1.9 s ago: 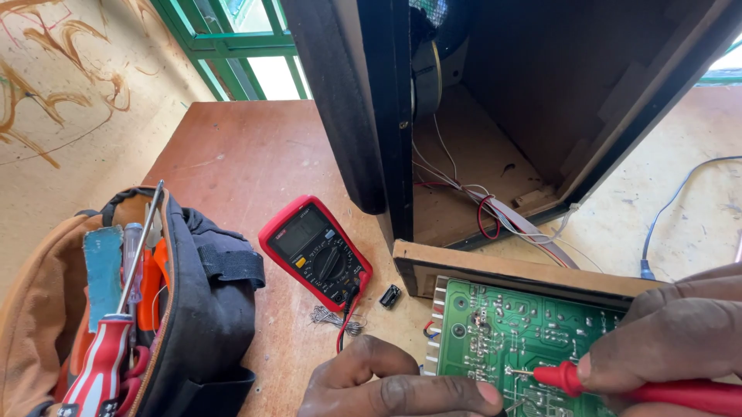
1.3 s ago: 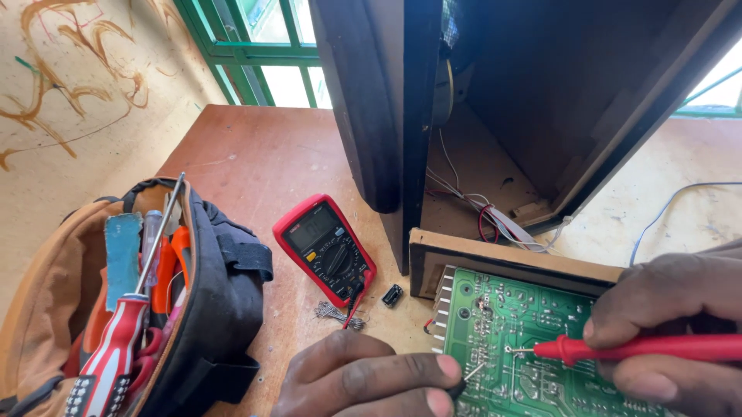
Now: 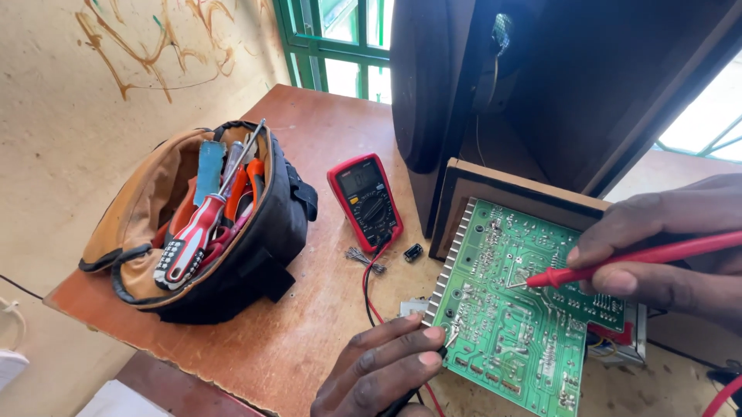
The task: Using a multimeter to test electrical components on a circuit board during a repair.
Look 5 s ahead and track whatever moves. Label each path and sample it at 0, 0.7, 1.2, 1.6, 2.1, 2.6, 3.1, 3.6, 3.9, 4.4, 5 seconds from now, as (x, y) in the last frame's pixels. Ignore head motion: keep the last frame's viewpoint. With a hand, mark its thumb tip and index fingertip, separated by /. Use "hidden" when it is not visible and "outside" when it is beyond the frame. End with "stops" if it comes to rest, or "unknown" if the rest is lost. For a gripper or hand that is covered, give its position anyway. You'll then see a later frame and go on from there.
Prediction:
red multimeter probe: (649, 256) (635, 266) (622, 283) (605, 301) (591, 308) stops
left hand: (428, 400)/(431, 355) (435, 383)/(446, 346) (427, 382)/(432, 341) (426, 385)/(429, 349) (432, 384)/(434, 350) (436, 383)/(434, 352) (440, 381)/(434, 354) (444, 379)/(435, 353) (446, 378)/(435, 350) (442, 378)/(435, 348) (439, 385)/(437, 356)
right hand: (602, 283)/(573, 260) (578, 256)/(607, 288) (593, 261)/(591, 274) (599, 313)/(555, 274) (588, 328)/(542, 291) (579, 327)/(532, 294) (576, 325)/(531, 294) (576, 325)/(532, 295) (576, 325)/(533, 295) (575, 326)/(529, 295) (578, 332)/(530, 299)

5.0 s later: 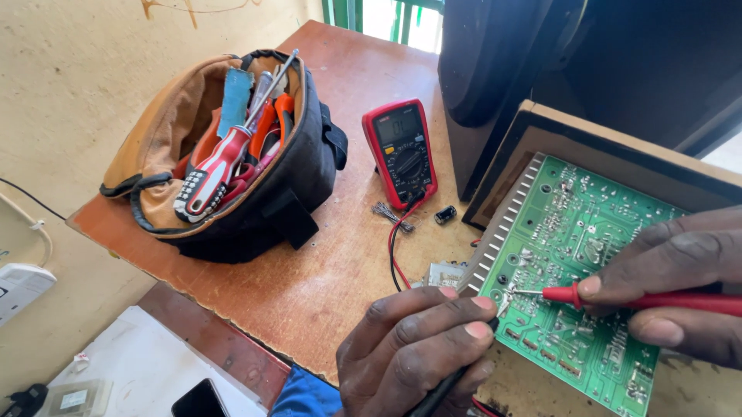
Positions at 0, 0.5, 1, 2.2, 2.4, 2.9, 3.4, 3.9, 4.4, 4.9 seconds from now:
red multimeter probe: (659, 300) (661, 301) (659, 301) outside outside outside outside outside outside outside
black multimeter probe: (444, 386) (449, 387) (448, 388) (475, 333) (475, 331) (475, 337) (472, 334) (504, 279) (566, 202) (553, 204)
left hand: (483, 363)/(483, 331) (487, 366)/(486, 332) (486, 365)/(483, 334) (467, 350)/(466, 326) (462, 350)/(466, 325) (458, 358)/(462, 332) (463, 363)/(458, 334) (573, 271)/(578, 237) (628, 210)/(636, 183) (616, 214)/(628, 193)
right hand: (638, 322)/(583, 279) (643, 328)/(580, 281) (641, 330)/(581, 280) outside/(730, 232) (701, 211)/(702, 221) (719, 247)/(708, 228) (734, 248)/(699, 225) (729, 240)/(699, 222) (696, 238)/(699, 224) (694, 236)/(699, 226)

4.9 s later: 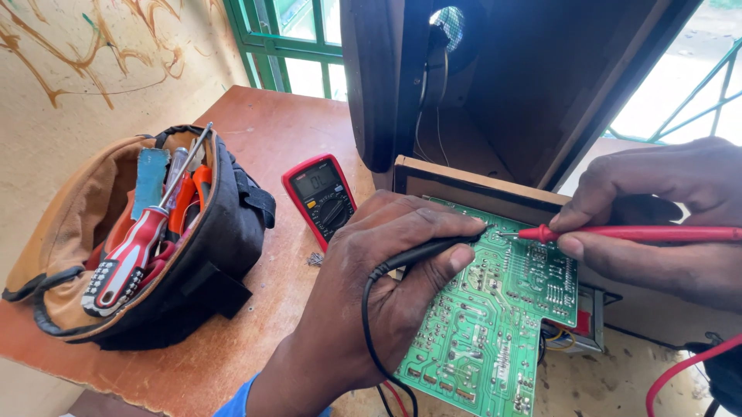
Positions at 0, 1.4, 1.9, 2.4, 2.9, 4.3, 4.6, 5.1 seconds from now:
red multimeter probe: (634, 233) (647, 235) (643, 233) (677, 247) (658, 250) (654, 255) (641, 255) (641, 257)
black multimeter probe: (428, 248) (426, 248) (425, 249) (428, 247) (422, 250) (426, 253) (425, 264) (423, 266)
left hand: (472, 251)/(483, 229) (469, 248)/(479, 230) (470, 251)/(481, 227) (469, 252)/(481, 228) (465, 253)/(477, 229) (473, 258)/(480, 237) (474, 273)/(480, 261) (473, 273)/(476, 266)
right hand: (558, 249)/(561, 240) (600, 228)/(581, 210) (583, 234)/(571, 224) (600, 254)/(618, 264) (588, 257)/(600, 261) (586, 271)/(545, 261) (579, 269)/(560, 262) (590, 270)/(574, 261)

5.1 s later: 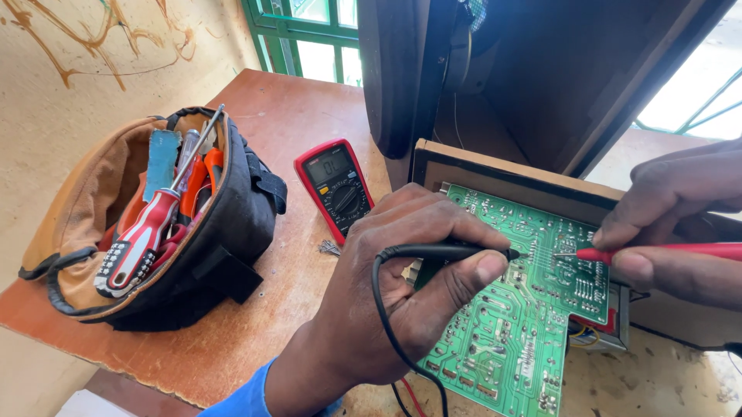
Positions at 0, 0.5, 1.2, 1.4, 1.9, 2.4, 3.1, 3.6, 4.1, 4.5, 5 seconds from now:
left hand: (503, 260)/(504, 255) (504, 257)/(504, 255) (502, 254)/(512, 237) (504, 256)/(514, 239) (504, 256)/(514, 240) (504, 255)/(510, 240) (503, 253)/(509, 239) (502, 253)/(508, 240) (500, 252)/(506, 239) (501, 252)/(506, 241) (499, 251)/(507, 245)
right hand: (618, 263)/(601, 253) (624, 268)/(597, 252) (615, 258)/(605, 250) (612, 238)/(588, 230) (612, 255)/(602, 252) (610, 256)/(602, 253) (607, 253)/(608, 252) (607, 255)/(607, 259) stops

